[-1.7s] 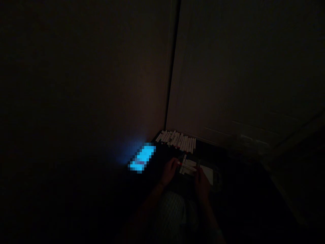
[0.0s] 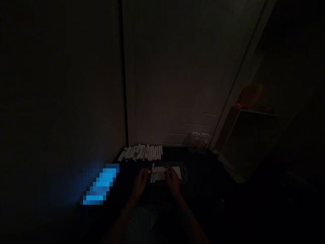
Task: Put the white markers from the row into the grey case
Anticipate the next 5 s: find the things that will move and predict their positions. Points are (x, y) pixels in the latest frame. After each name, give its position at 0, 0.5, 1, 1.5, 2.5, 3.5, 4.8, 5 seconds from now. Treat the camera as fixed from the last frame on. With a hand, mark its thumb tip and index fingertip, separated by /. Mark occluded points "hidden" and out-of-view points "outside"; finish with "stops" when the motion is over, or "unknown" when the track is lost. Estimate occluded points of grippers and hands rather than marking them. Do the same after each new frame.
white marker with red band: (158, 171) (159, 171) (159, 171) (159, 172) (166, 165) (158, 171) stops
left hand: (148, 172)/(150, 171) (149, 172)/(150, 172) (149, 172)/(150, 173) (149, 173)/(151, 173) (157, 177)/(157, 168) (150, 173)/(151, 171) (150, 171)/(151, 169) (150, 171)/(152, 169)

